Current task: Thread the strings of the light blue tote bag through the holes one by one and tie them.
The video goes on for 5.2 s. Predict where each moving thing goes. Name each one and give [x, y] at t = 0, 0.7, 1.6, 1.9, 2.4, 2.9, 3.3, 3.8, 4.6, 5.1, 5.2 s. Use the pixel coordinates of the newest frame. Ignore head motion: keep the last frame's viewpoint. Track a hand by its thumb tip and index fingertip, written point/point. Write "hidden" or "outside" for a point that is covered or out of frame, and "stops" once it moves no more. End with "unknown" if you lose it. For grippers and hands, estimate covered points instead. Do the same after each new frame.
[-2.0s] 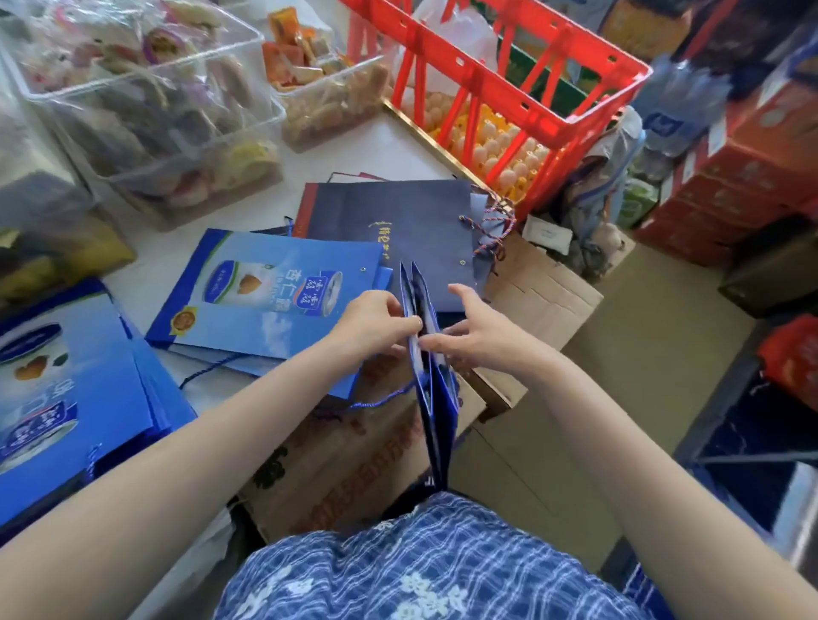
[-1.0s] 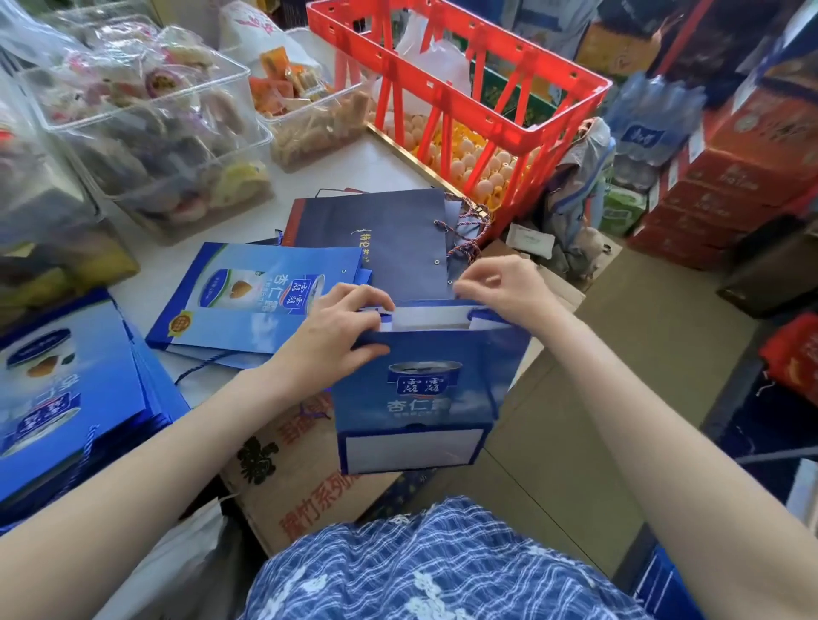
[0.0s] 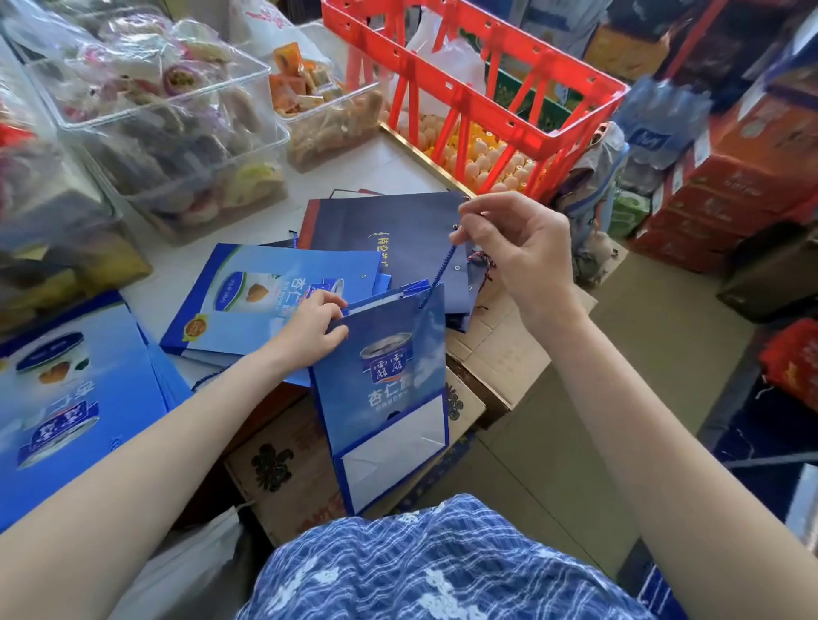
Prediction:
light blue paper tote bag with rope handles: [386, 390] [375, 417] [410, 402] [409, 399] [398, 384] [393, 380] [378, 384] [367, 384] [354, 394] [371, 416] [370, 415]
left hand: [343, 325]/[339, 331] [378, 329]/[374, 341] [377, 311]/[377, 327] [380, 315]/[377, 331] [376, 359]/[365, 345] [377, 350]/[373, 345] [352, 346]/[348, 348] [336, 347]/[329, 351] [321, 316]/[320, 341] [329, 353]/[345, 347] [331, 345]/[349, 341]
right hand: [467, 219]/[461, 209] [413, 329]/[407, 322] [395, 333]/[397, 329] [389, 341]/[402, 321] [389, 354]/[405, 350] [378, 325]/[381, 339] [381, 331]/[380, 332] [371, 348]/[369, 351] [363, 364]/[363, 372] [365, 335]/[349, 342] [371, 365]/[357, 374]

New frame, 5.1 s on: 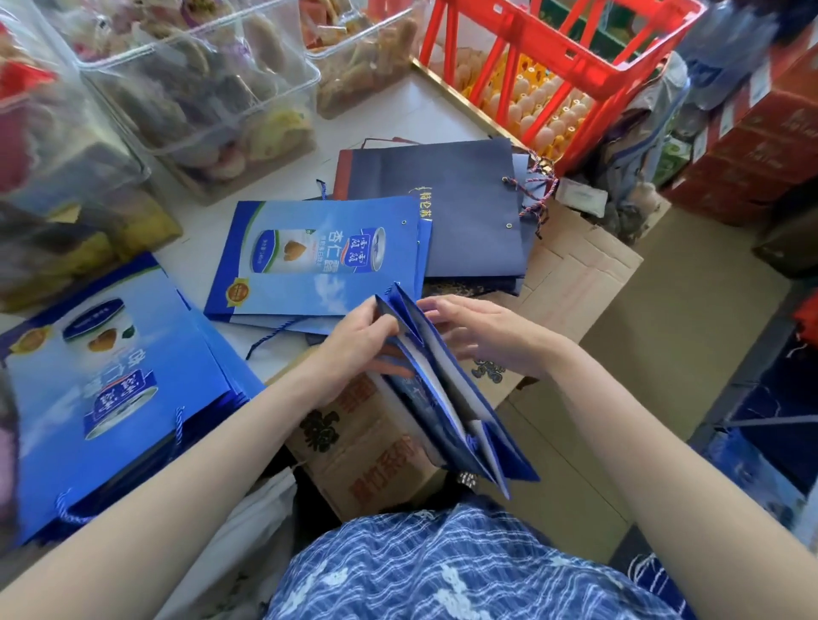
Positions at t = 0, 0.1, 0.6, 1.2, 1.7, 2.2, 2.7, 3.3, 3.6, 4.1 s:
light blue paper tote bag with rope handles: [441, 390] [441, 389] [471, 371] [491, 391] [487, 381] [479, 391] [449, 376] [446, 347] [445, 350] [436, 360]
left hand: [394, 325]/[409, 317] [397, 316]/[414, 311] [468, 288]/[480, 303] [460, 298]/[460, 306] [422, 330]/[418, 339] [421, 315]/[429, 290] [406, 318]/[407, 324] [421, 257]/[418, 284] [413, 271]/[407, 281] [406, 304]/[404, 300]
right hand: [434, 305]/[411, 312] [442, 338]/[424, 346] [537, 345]/[527, 338] [500, 313]/[515, 271] [495, 313]/[483, 312] [443, 318]/[430, 323] [431, 298]/[424, 289] [426, 279]/[418, 265] [430, 282]/[422, 282] [410, 285]/[414, 270]

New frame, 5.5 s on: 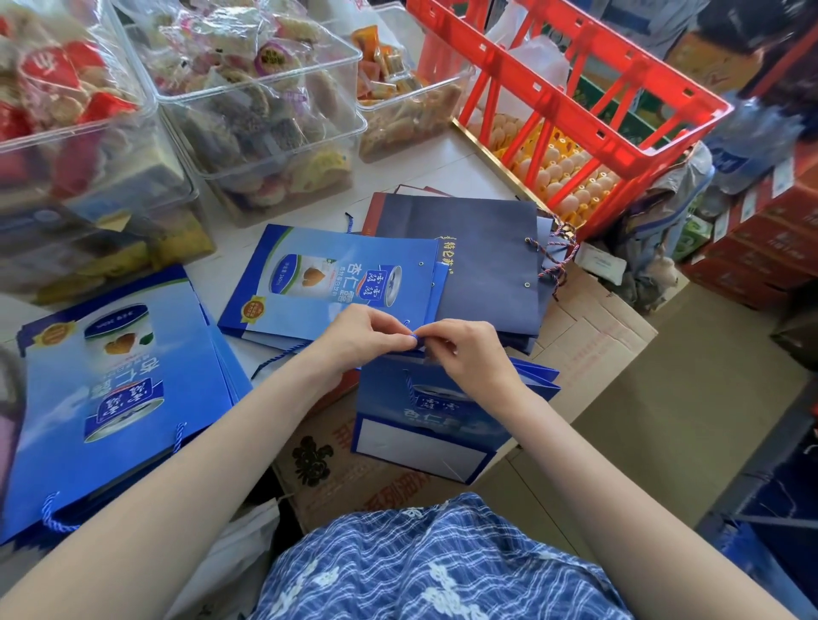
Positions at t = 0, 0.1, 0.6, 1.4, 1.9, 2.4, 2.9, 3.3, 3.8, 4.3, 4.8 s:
light blue paper tote bag with rope handles: [437, 409] [436, 409] [433, 410] [432, 416] [420, 429] [406, 422] [408, 438] [438, 384] [451, 450] [478, 480] [424, 442]
left hand: [418, 338]/[418, 340] [417, 339]/[416, 340] [395, 321]/[385, 337] [402, 332]/[401, 343] [372, 316]/[380, 331] [385, 308]/[381, 311] [448, 362]/[442, 359] [475, 328]/[477, 325] [418, 362]/[398, 380] [463, 385]/[448, 392] [468, 384]/[466, 392]
right hand: [425, 336]/[412, 328] [420, 346]/[407, 333] [417, 344]/[418, 342] [419, 358]/[431, 348] [417, 377]/[421, 352] [449, 387]/[459, 336] [466, 378]/[461, 350] [440, 424]/[429, 406] [429, 412]/[419, 405] [462, 385]/[465, 366] [512, 383]/[514, 391]

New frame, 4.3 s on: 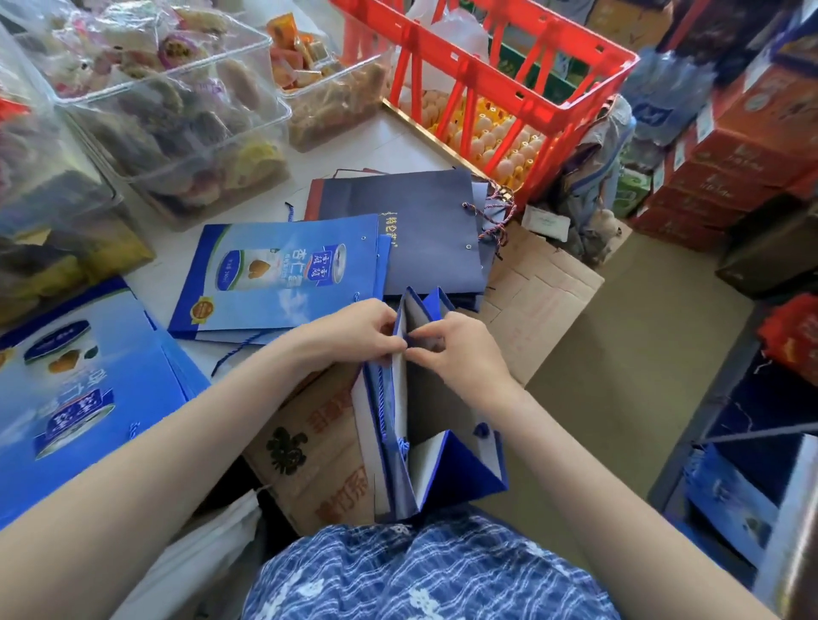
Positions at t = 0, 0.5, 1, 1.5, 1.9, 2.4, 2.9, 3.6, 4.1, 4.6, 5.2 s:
light blue paper tote bag with rope handles: [428, 422] [373, 395] [399, 372] [402, 369] [395, 370] [385, 368] [373, 364] [382, 367] [367, 367] stops
left hand: [405, 338]/[387, 343] [409, 336]/[410, 346] [435, 302]/[430, 338] [435, 301]/[420, 327] [430, 317]/[419, 323] [406, 319]/[408, 327] [404, 304]/[408, 303] [402, 306]/[396, 289] [409, 306]/[406, 293] [393, 286]/[393, 273] [402, 295]/[397, 284]
right hand: [404, 338]/[407, 322] [445, 327]/[447, 332] [453, 317]/[449, 313] [431, 325]/[429, 321] [417, 326]/[412, 320] [437, 312]/[434, 313] [423, 302]/[414, 296] [422, 302]/[409, 301] [420, 302]/[417, 293] [409, 295]/[416, 289] [420, 298]/[410, 294]

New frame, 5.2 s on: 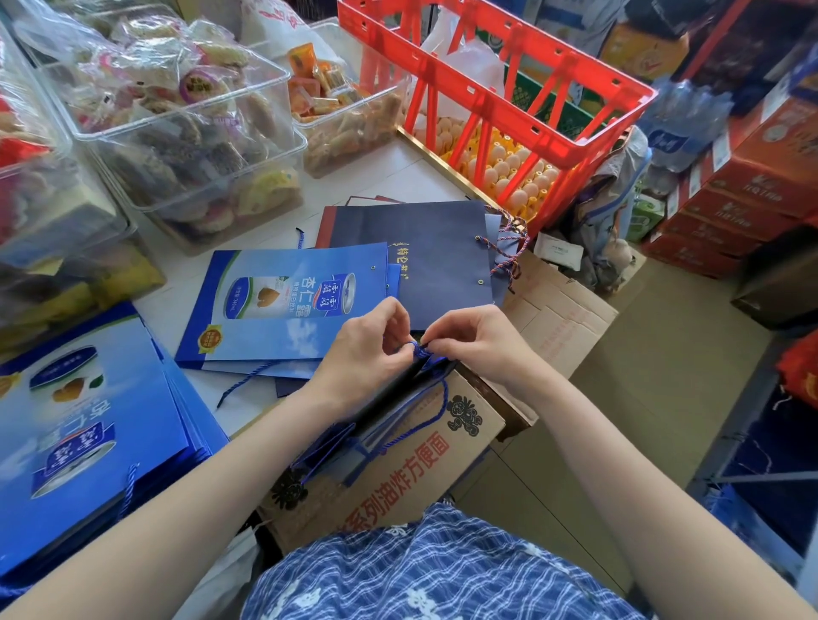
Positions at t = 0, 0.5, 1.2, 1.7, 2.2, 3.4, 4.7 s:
light blue paper tote bag with rope handles: [373, 415] [380, 412] [370, 413] [397, 399] [404, 393] [419, 425] [438, 529]
left hand: [411, 344]/[407, 336] [423, 341]/[406, 331] [410, 335]/[410, 357] [420, 335]/[418, 339] [378, 322]/[382, 323] [395, 352]/[405, 361] [458, 512]/[469, 470]
right hand: [430, 348]/[420, 346] [433, 341]/[421, 341] [408, 349]/[409, 330] [420, 350]/[422, 331] [441, 355]/[441, 314] [433, 353]/[428, 325] [457, 518]/[479, 502]

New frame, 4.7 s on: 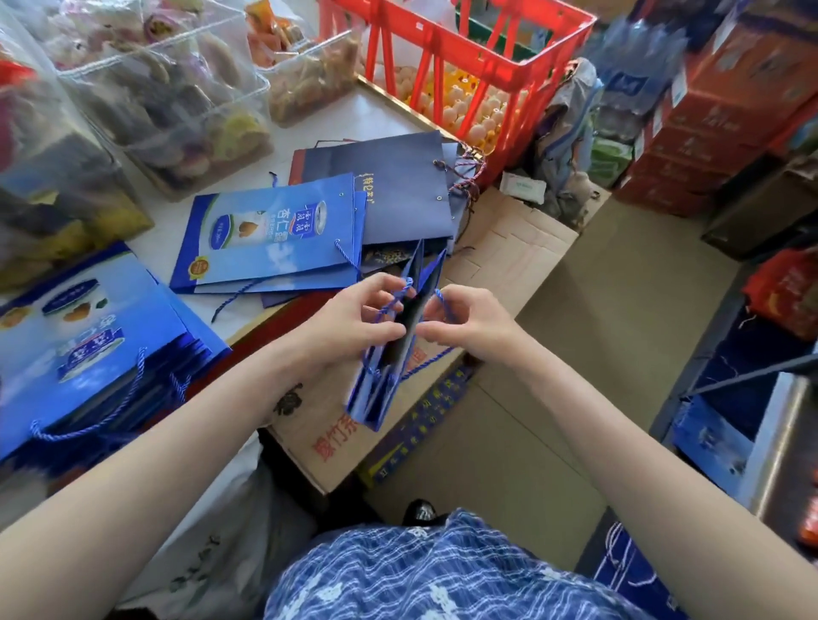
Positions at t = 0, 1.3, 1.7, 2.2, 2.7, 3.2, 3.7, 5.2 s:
light blue paper tote bag with rope handles: [394, 343] [459, 339] [420, 216] [179, 164] outside outside outside [122, 218]
light blue paper tote bag with rope handles: [268, 231] [268, 231] [268, 231] [268, 231] [268, 231] [268, 231] [268, 231] [302, 162]
left hand: [408, 325]/[416, 297] [387, 261]/[377, 246] [287, 222]/[324, 235] [163, 226]/[155, 214] [39, 370]/[24, 381] [78, 405]/[34, 392] [64, 408]/[16, 405] [267, 168]/[274, 167]
right hand: [407, 331]/[426, 321] [507, 306]/[491, 291] [510, 150]/[491, 139] [333, 209]/[334, 199] [137, 310]/[148, 288] [131, 347]/[147, 306] [143, 338]/[159, 306] [362, 139]/[347, 129]

